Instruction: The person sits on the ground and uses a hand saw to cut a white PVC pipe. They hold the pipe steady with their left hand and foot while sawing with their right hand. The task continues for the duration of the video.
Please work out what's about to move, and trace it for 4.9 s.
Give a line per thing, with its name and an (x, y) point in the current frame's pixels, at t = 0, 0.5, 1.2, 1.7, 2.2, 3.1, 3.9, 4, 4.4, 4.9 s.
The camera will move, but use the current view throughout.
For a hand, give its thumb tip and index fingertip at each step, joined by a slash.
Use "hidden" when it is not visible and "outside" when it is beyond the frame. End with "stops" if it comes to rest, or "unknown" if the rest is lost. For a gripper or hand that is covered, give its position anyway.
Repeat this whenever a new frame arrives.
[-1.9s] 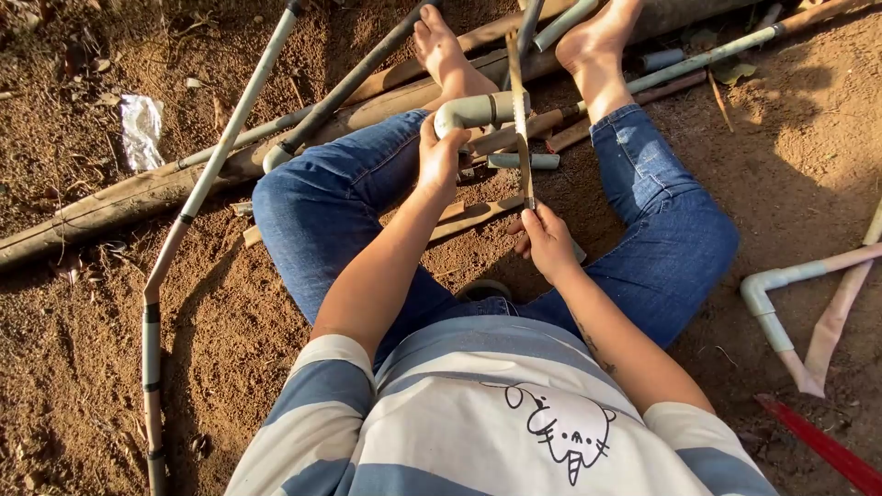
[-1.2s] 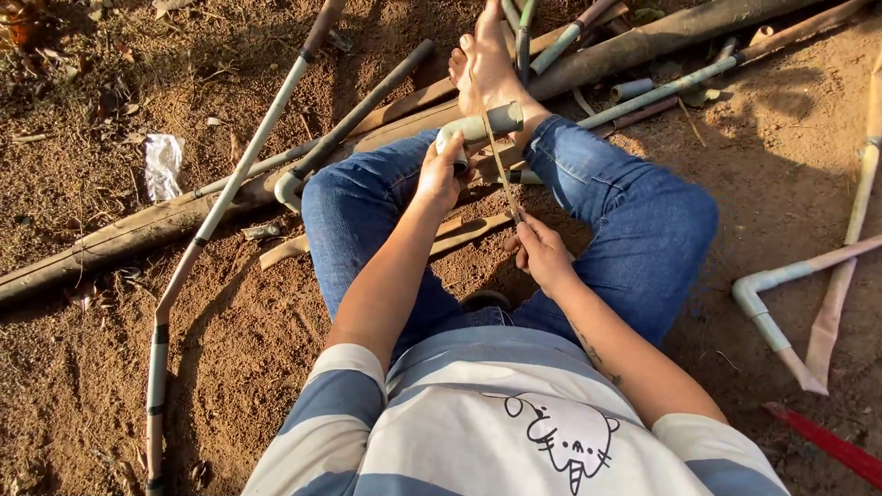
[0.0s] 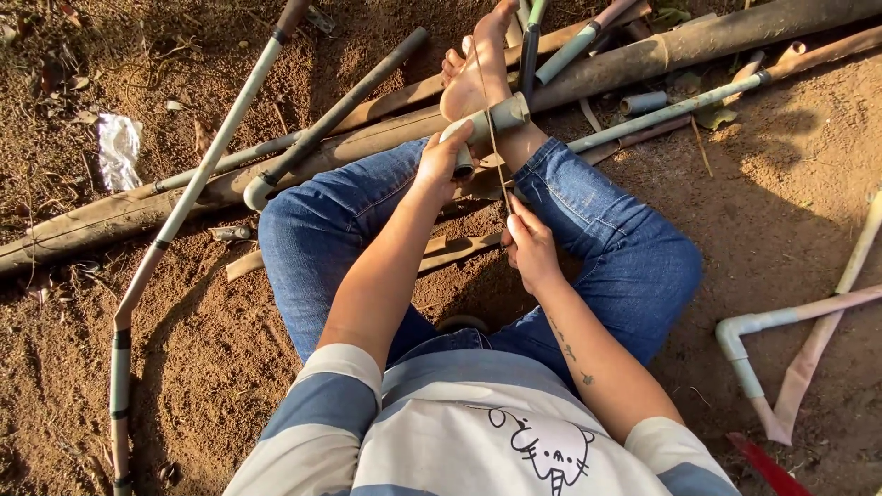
short grey-white PVC elbow pipe: (481, 125) (482, 121) (492, 111) (522, 116) (492, 156) (476, 139) (467, 137) (467, 138) (460, 134) (468, 133)
thin-bladed hand saw: (499, 163) (509, 158) (509, 167) (540, 161) (513, 203) (499, 179) (489, 188) (490, 208) (481, 164) (489, 157)
left hand: (469, 120)/(459, 132) (478, 117)/(456, 121) (480, 116)/(462, 106) (509, 128)/(487, 119) (457, 138)/(480, 131) (467, 143)/(452, 140) (458, 147)/(443, 139) (457, 147)/(441, 140) (460, 143)/(440, 142) (466, 140)/(447, 138)
right hand: (512, 216)/(513, 193) (523, 210)/(523, 189) (517, 215)/(513, 189) (542, 227)/(541, 200) (526, 241)/(524, 226) (506, 220)/(484, 225) (499, 236)/(477, 241) (501, 259)/(480, 264) (492, 214)/(473, 221) (499, 203)/(478, 213)

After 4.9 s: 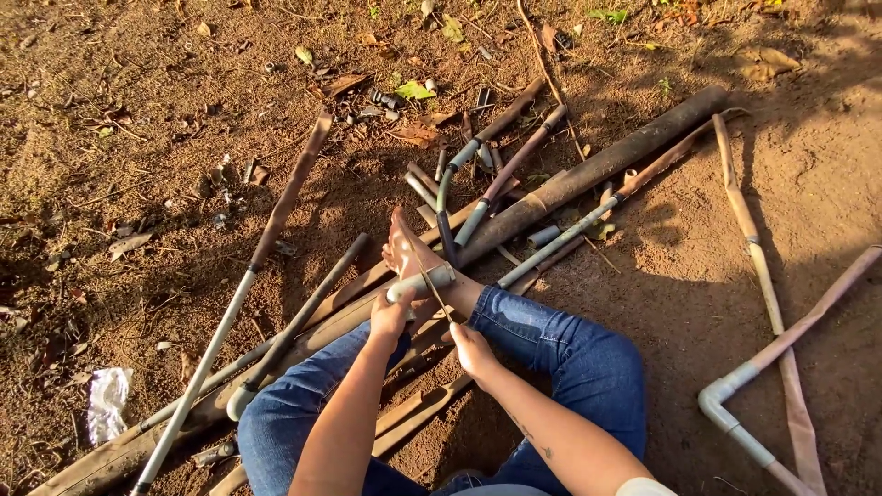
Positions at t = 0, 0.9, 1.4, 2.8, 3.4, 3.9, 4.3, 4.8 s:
thin-bladed hand saw: (437, 295) (449, 331) (447, 332) (441, 305) (435, 303) (440, 313) (452, 335) (449, 318)
right hand: (455, 327)/(443, 342) (471, 376)/(457, 388) (467, 374)/(453, 388) (458, 338)/(446, 353) (454, 336)/(443, 350) (459, 348)/(444, 362) (473, 379)/(463, 391) (466, 353)/(452, 367)

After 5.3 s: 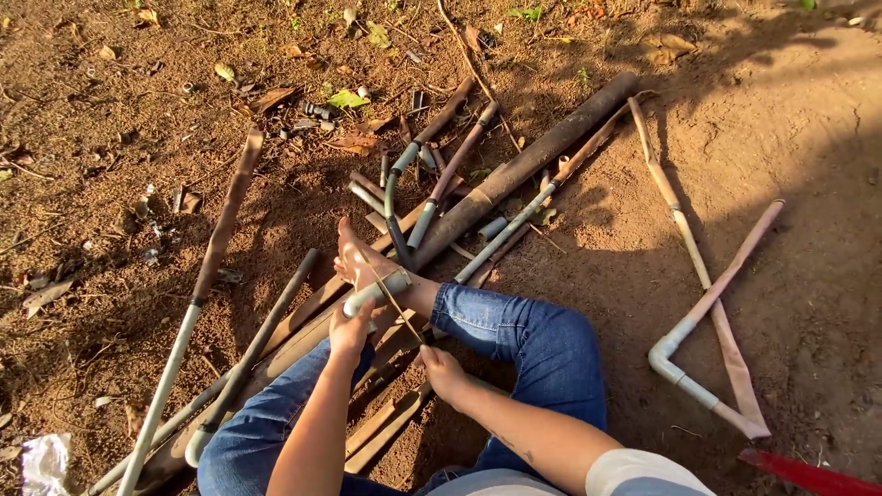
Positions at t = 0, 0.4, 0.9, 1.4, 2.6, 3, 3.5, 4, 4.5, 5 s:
thin-bladed hand saw: (404, 317) (396, 305) (404, 318) (411, 327) (405, 315) (416, 339) (417, 340) (406, 324) (403, 313) (397, 307)
right hand: (424, 344)/(416, 362) (419, 337)/(411, 359) (424, 348)/(415, 369) (435, 362)/(423, 384) (424, 345)/(417, 359) (435, 372)/(429, 386) (436, 373)/(430, 388) (425, 357)/(420, 373) (422, 342)/(414, 359) (416, 334)/(411, 357)

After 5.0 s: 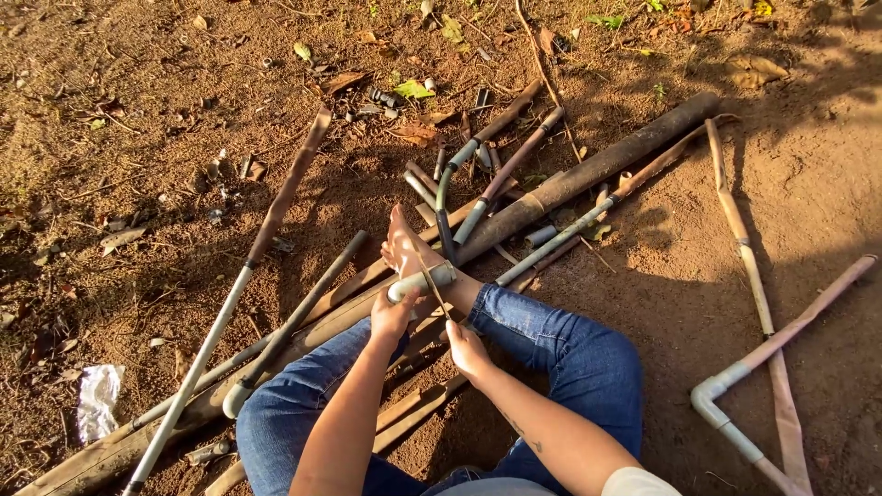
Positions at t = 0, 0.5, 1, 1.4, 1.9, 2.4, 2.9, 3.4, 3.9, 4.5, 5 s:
thin-bladed hand saw: (437, 293) (434, 297) (438, 314) (444, 329) (441, 320) (444, 312) (440, 307) (437, 304) (435, 302) (437, 307) (440, 307)
right hand: (452, 323)/(443, 344) (451, 331)/(442, 350) (455, 354)/(442, 371) (458, 369)/(447, 385) (459, 359)/(447, 375) (459, 350)/(448, 368) (455, 341)/(445, 360) (452, 338)/(441, 358) (451, 338)/(442, 356) (452, 348)/(441, 365) (455, 346)/(443, 362)

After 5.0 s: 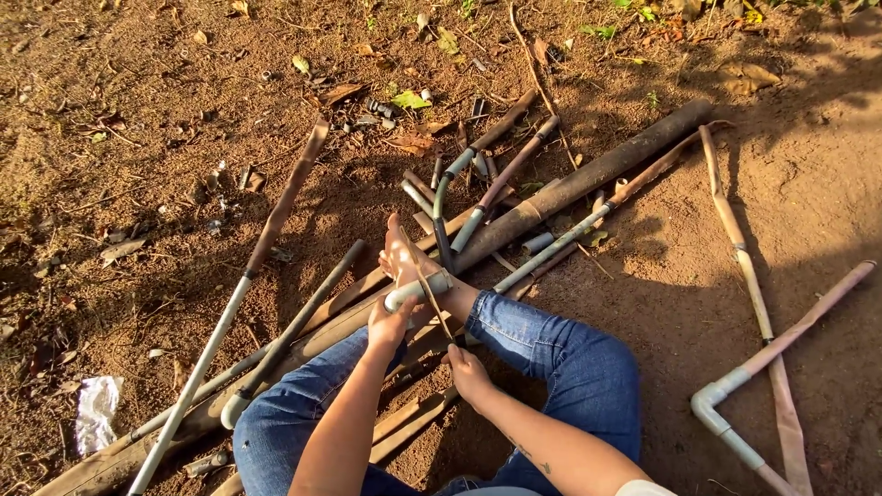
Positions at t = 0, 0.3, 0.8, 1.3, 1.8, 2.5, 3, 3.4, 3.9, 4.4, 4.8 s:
thin-bladed hand saw: (438, 311) (451, 340) (453, 336) (449, 337) (441, 327) (440, 345) (440, 337) (436, 310) (441, 310) (449, 335) (447, 338)
right hand: (453, 349)/(443, 366) (466, 383)/(455, 402) (466, 376)/(456, 396) (460, 381)/(452, 397) (412, 216)/(388, 247) (404, 200)/(385, 245) (406, 200)/(387, 238) (409, 213)/(393, 244) (429, 248)/(416, 277) (454, 391)/(449, 384) (465, 376)/(448, 408)

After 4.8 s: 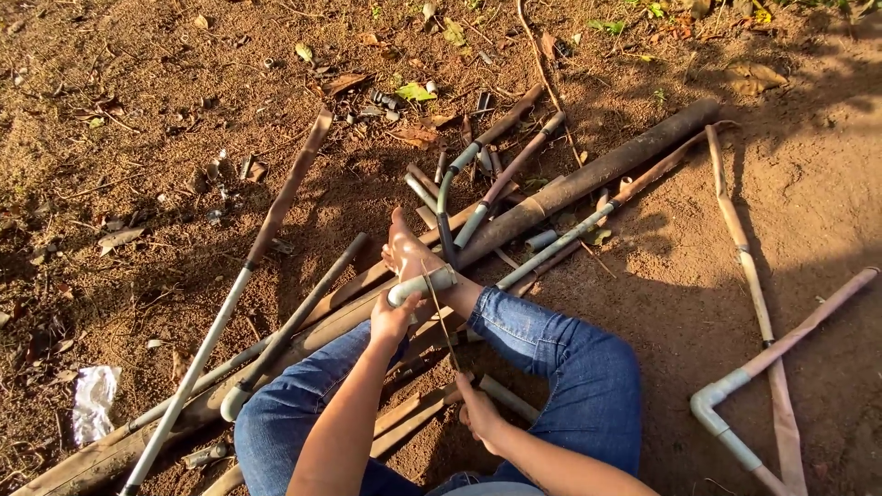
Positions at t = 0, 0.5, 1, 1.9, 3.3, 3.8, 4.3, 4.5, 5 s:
thin-bladed hand saw: (445, 331) (442, 316) (437, 300) (439, 313) (435, 306) (430, 301) (430, 299) (433, 310) (438, 310)
right hand: (461, 369)/(443, 400) (457, 351)/(444, 385) (452, 330)/(441, 363) (454, 350)/(441, 379) (448, 338)/(437, 370) (446, 329)/(436, 359) (446, 331)/(436, 361) (450, 345)/(438, 376) (451, 337)/(440, 369)

